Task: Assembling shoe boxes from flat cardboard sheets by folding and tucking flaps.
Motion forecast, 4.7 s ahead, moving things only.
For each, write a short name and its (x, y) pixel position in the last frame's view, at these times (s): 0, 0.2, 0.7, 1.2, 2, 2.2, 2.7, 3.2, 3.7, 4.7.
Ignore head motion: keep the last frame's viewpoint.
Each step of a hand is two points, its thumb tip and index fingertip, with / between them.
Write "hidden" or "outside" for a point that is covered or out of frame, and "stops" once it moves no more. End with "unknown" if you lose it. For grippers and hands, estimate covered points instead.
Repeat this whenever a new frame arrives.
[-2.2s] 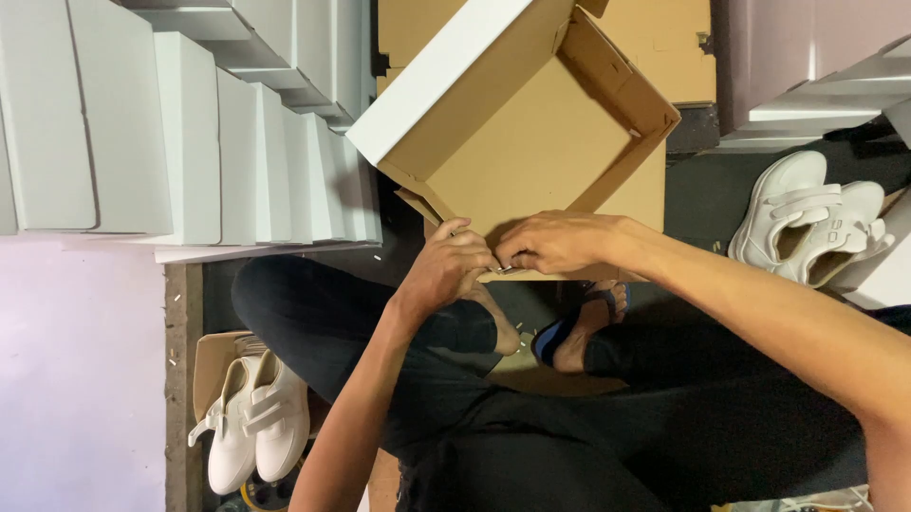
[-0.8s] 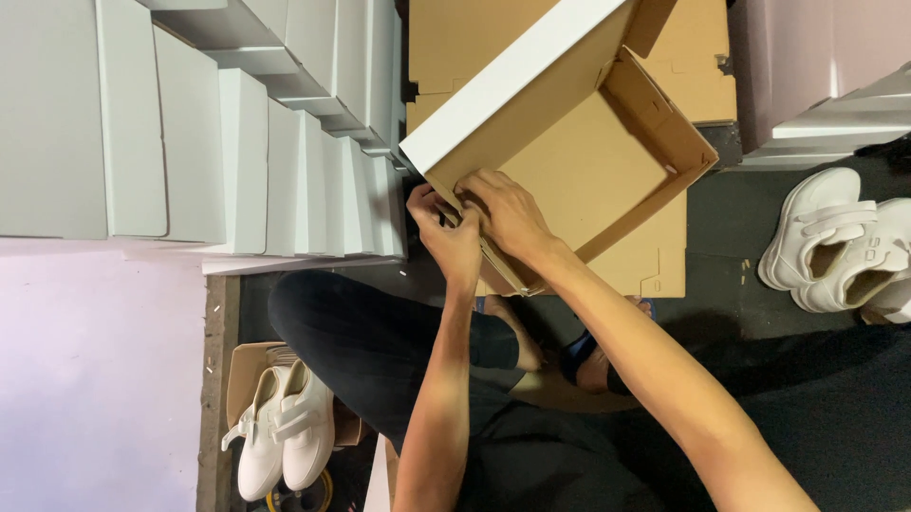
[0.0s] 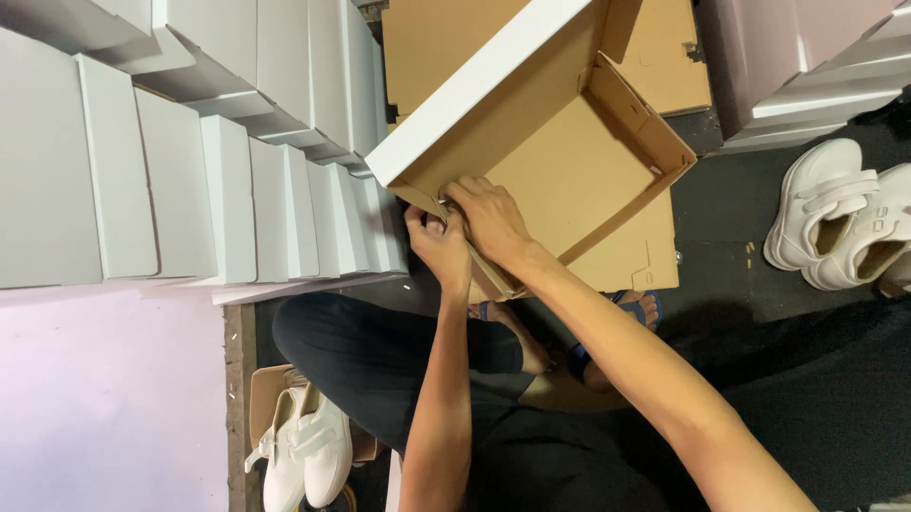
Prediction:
white cardboard shoe box: (541, 149) (538, 151) (545, 158) (520, 140) (575, 193) (576, 171) (575, 173) (572, 184) (574, 185) outside
left hand: (458, 215)/(430, 197) (446, 216)/(441, 199) (448, 212)/(443, 196) (479, 235)/(446, 221) (493, 229)/(445, 179) (488, 184)/(453, 182) (495, 100)/(468, 84) (476, 81)/(483, 84) (471, 114)/(459, 109) (539, 241)/(529, 210)
right hand: (452, 212)/(450, 202) (452, 199)/(451, 199) (454, 189)/(464, 197) (454, 225)/(445, 201) (742, 254)/(731, 219) (731, 193)/(696, 195) (686, 105)/(695, 84) (678, 108)/(673, 87) (679, 116)/(692, 91) outside

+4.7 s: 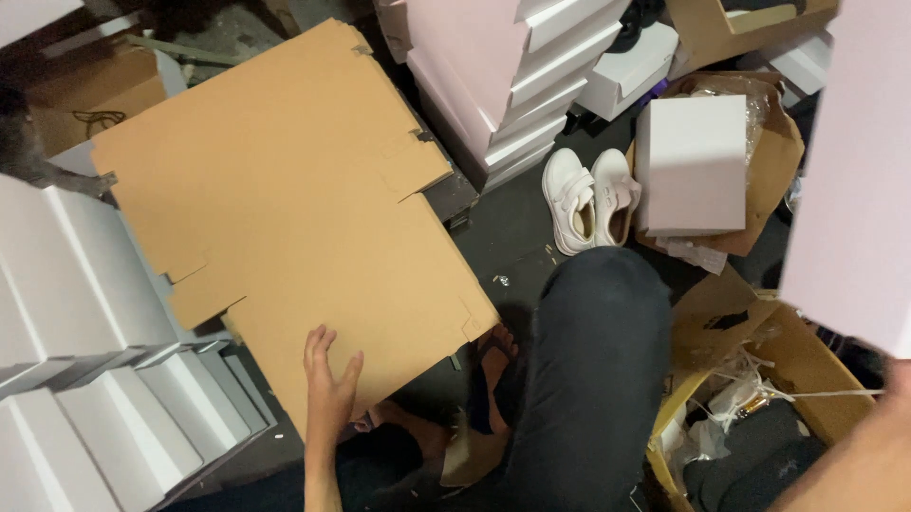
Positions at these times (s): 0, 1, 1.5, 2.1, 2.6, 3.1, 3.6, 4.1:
white cardboard shoe box: (857, 185) (518, 301) stops
pair of white sneakers: (589, 202) (589, 202) (594, 195) (466, 390) outside outside outside outside
left hand: (356, 358)/(335, 334) (357, 361)/(355, 349) (380, 370)/(388, 361) outside outside outside outside outside
right hand: outside (606, 273)/(627, 263) (619, 213)/(619, 226) unknown

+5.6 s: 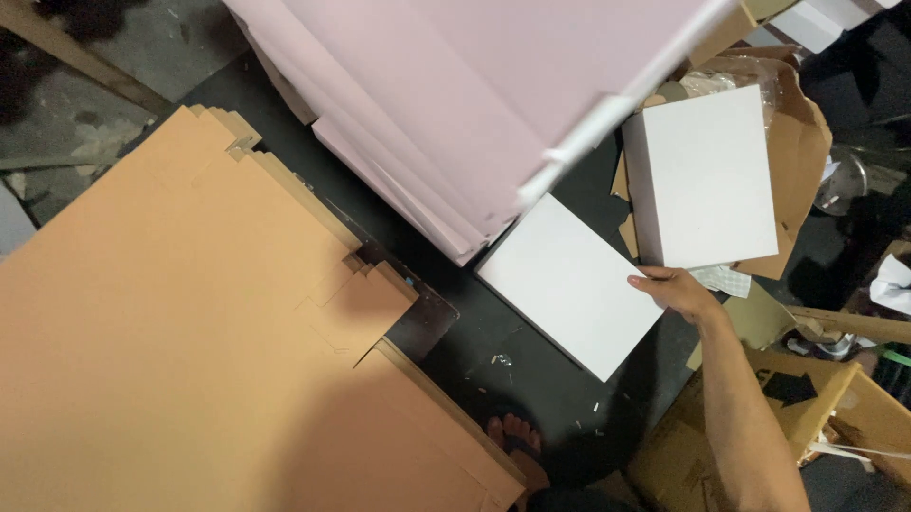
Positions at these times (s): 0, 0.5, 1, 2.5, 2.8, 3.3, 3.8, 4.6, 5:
white cardboard shoe box: (572, 284) (566, 284) (579, 303) stops
brown die-cut cardboard sheet: (199, 356) (199, 356) (199, 356) (243, 387) (242, 385) (240, 371) (246, 375) (240, 374) (247, 390)
right hand: (631, 279)/(640, 270) (632, 277)/(648, 262) outside outside outside outside outside outside/(482, 445) outside/(480, 499)

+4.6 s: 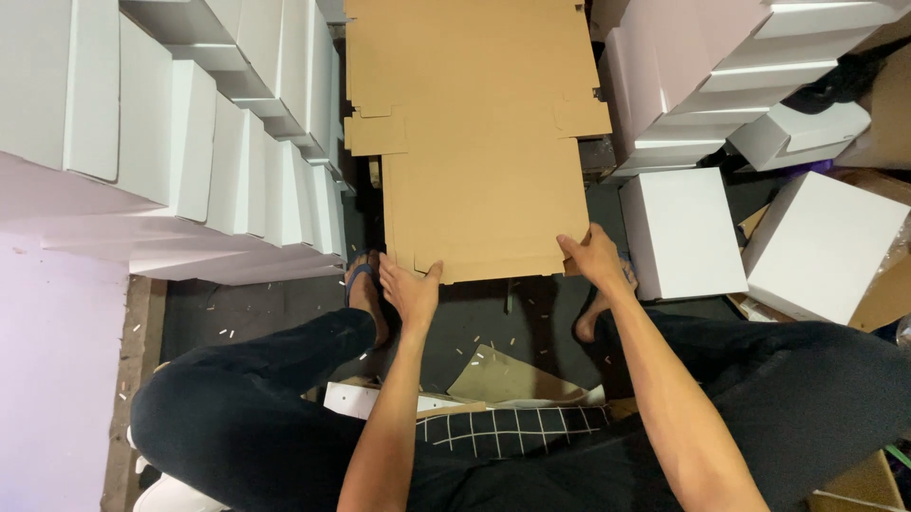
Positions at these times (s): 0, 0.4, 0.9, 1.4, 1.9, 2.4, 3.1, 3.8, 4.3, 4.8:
left hand: (441, 267)/(381, 255) (421, 261)/(384, 253) (418, 264)/(408, 240) (407, 231)/(397, 202) (409, 221)/(403, 197) (354, 275)/(399, 248) (382, 228)/(390, 234) (440, 268)/(433, 262) (427, 249)/(415, 237) (449, 251)/(453, 247)
right hand: (554, 238)/(582, 231) (563, 236)/(578, 229) (548, 236)/(550, 222) (551, 235)/(555, 198) (598, 222)/(592, 188) (533, 289)/(528, 283) (577, 224)/(576, 223) (544, 271)/(551, 263) (550, 240)/(556, 235) (535, 239)/(528, 240)

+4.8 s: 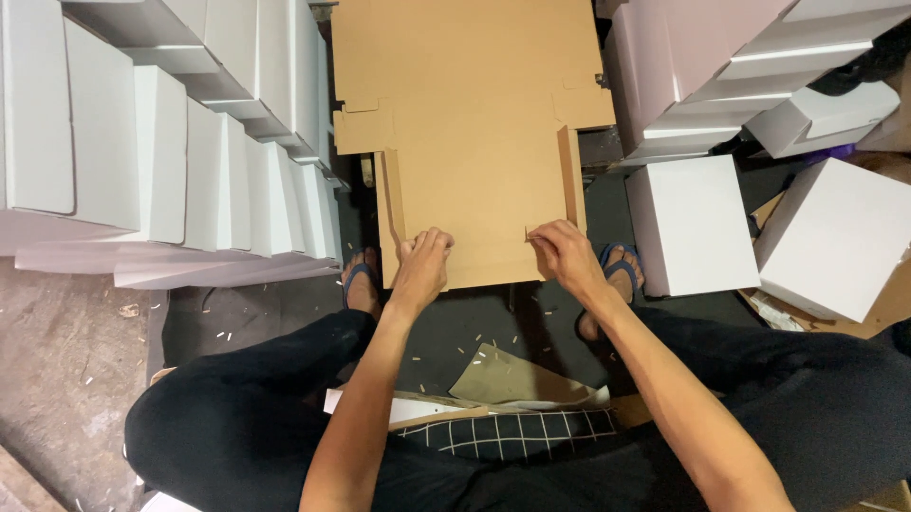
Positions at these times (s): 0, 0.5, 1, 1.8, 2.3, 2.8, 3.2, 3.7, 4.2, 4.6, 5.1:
left hand: (446, 252)/(451, 247) (439, 262)/(453, 247) (460, 293)/(440, 248) (426, 238)/(387, 213) (418, 232)/(405, 223) (440, 251)/(444, 242) (435, 250)/(440, 241) (435, 250)/(436, 246) (434, 248)/(433, 248) (435, 251)/(428, 226) (440, 250)/(415, 193)
right hand: (536, 239)/(530, 239) (544, 247)/(533, 251) (541, 251)/(533, 247) (532, 233)/(547, 218) (528, 220)/(550, 205) (533, 244)/(528, 232) (532, 238)/(533, 233) (529, 241)/(541, 235) (531, 241)/(534, 235) (536, 240)/(544, 231) (520, 245)/(539, 188)

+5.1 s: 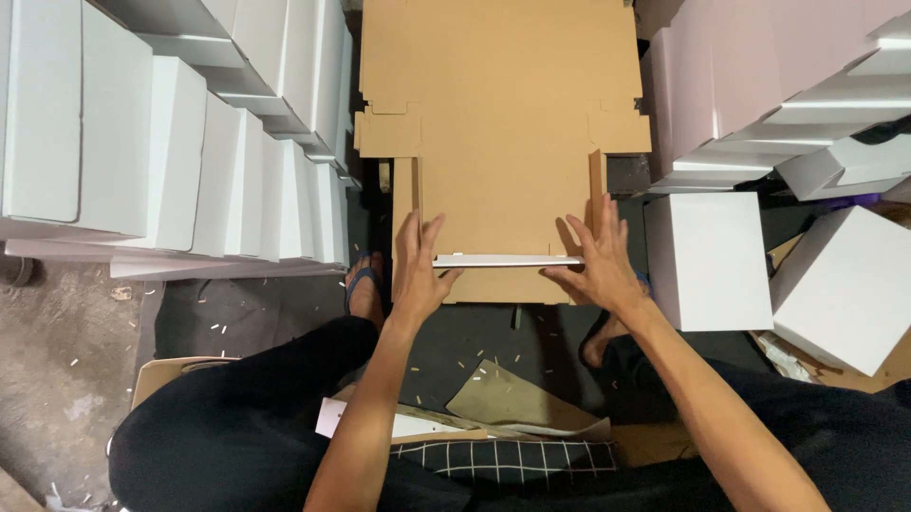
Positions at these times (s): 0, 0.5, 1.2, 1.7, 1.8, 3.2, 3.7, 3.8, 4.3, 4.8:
left hand: (458, 270)/(439, 210) (449, 266)/(458, 264) (453, 265)/(462, 260) (454, 266)/(454, 263) (451, 265)/(452, 262) (403, 179)/(354, 177) (402, 136)/(385, 124) (454, 150)/(441, 120) (377, 68)/(352, 83) (425, 87)/(413, 72)
right hand: (542, 274)/(568, 215) (483, 258)/(472, 255) (458, 251)/(459, 250) (457, 253)/(462, 251) (459, 254)/(462, 254) (629, 156)/(660, 161) (612, 141)/(627, 129) (557, 163)/(563, 143) (640, 82)/(671, 88) (570, 104)/(577, 79)

